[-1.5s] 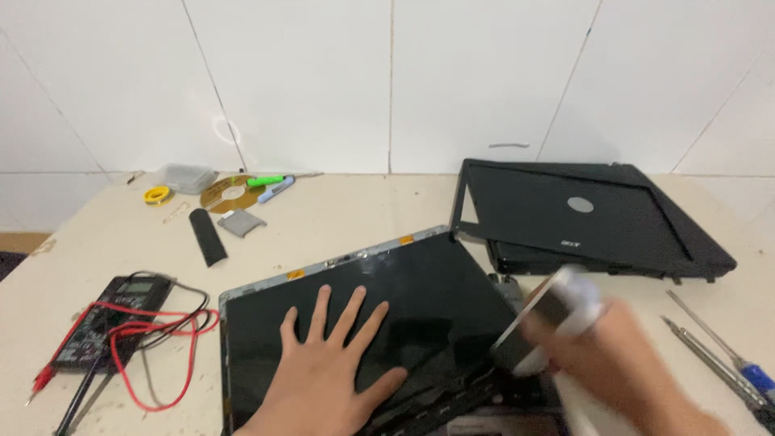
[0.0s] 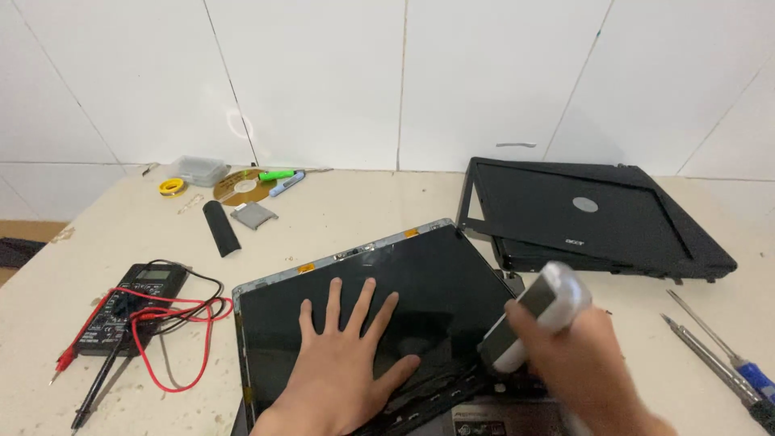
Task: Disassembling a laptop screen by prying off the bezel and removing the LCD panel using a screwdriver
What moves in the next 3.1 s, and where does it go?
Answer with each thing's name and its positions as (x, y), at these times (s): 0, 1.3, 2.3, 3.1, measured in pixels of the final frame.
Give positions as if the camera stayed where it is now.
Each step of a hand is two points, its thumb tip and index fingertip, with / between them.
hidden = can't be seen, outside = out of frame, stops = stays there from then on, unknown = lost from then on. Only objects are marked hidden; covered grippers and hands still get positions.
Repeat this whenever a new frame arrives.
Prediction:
silver electric screwdriver: (534, 317) (458, 369) (466, 357) (530, 323)
right hand: (512, 312)/(541, 341) (435, 366)/(440, 366) (443, 355)/(462, 376) (509, 326)/(534, 343)

